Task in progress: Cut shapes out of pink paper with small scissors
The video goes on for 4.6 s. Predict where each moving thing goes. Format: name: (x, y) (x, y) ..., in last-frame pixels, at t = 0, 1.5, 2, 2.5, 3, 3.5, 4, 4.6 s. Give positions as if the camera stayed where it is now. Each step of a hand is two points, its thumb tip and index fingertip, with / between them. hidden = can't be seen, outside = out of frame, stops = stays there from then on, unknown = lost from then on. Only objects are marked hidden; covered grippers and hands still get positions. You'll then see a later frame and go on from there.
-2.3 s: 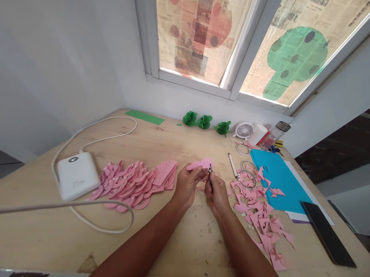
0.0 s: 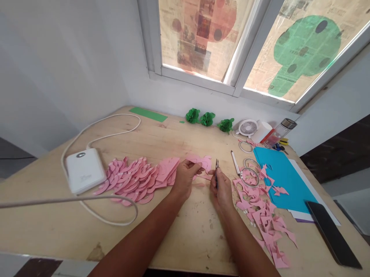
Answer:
small black scissors: (217, 172) (217, 170) (218, 170) (213, 172) (208, 175) stops
left hand: (203, 164)/(200, 163) (209, 170)/(204, 173) (208, 169)/(204, 173) (204, 165)/(199, 167) (201, 163)/(197, 166) (202, 163)/(198, 166) (204, 164)/(200, 169) (204, 165)/(202, 169)
right hand: (217, 169)/(210, 175) (210, 173)/(209, 175) (211, 173)/(210, 174) unknown

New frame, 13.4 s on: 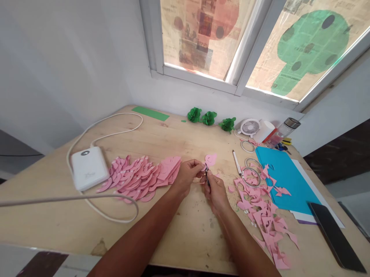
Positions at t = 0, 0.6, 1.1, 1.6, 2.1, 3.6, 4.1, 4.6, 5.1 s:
small black scissors: (207, 176) (207, 175) (207, 176) (206, 177) (223, 172) (233, 165) (235, 167) (229, 168) (226, 169)
small pink paper cutout: hidden hidden hidden hidden (200, 167) (204, 170) (204, 178) (204, 187) (204, 187)
left hand: (206, 166)/(203, 170) (206, 166)/(203, 170) (206, 166)/(202, 170) (206, 168)/(202, 171) (205, 167)/(203, 169) (210, 174)/(208, 175) (204, 165)/(202, 166) (210, 166)/(210, 173) (209, 168)/(206, 173)
right hand: (209, 171)/(202, 182) (209, 171)/(203, 183) (208, 171)/(202, 183) (207, 172)/(203, 183) (225, 166)/(216, 173) (230, 166)/(225, 169) (227, 167)/(227, 172) (222, 170)/(221, 170) (218, 171)/(217, 170)

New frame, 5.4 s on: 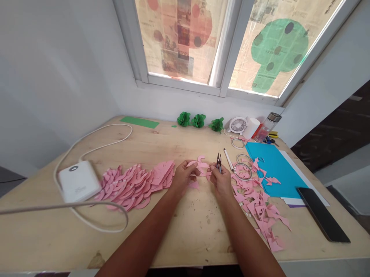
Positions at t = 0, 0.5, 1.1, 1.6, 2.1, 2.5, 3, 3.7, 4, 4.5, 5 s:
small black scissors: (220, 164) (218, 167) (213, 166) (218, 164) (206, 173) (204, 174) stops
pink paper piece: (202, 165) (202, 165) (202, 167) (205, 166) (198, 157) (200, 160) stops
left hand: (199, 164)/(197, 164) (202, 168)/(200, 165) (202, 168)/(201, 168) (204, 171)/(202, 172) (193, 163)/(190, 163) (196, 163)/(193, 164) stops
right hand: (211, 166)/(211, 166) (212, 167)/(212, 169) (206, 169)/(206, 170) (211, 166)/(210, 168) (206, 167)/(199, 175) (204, 168)/(197, 175) stops

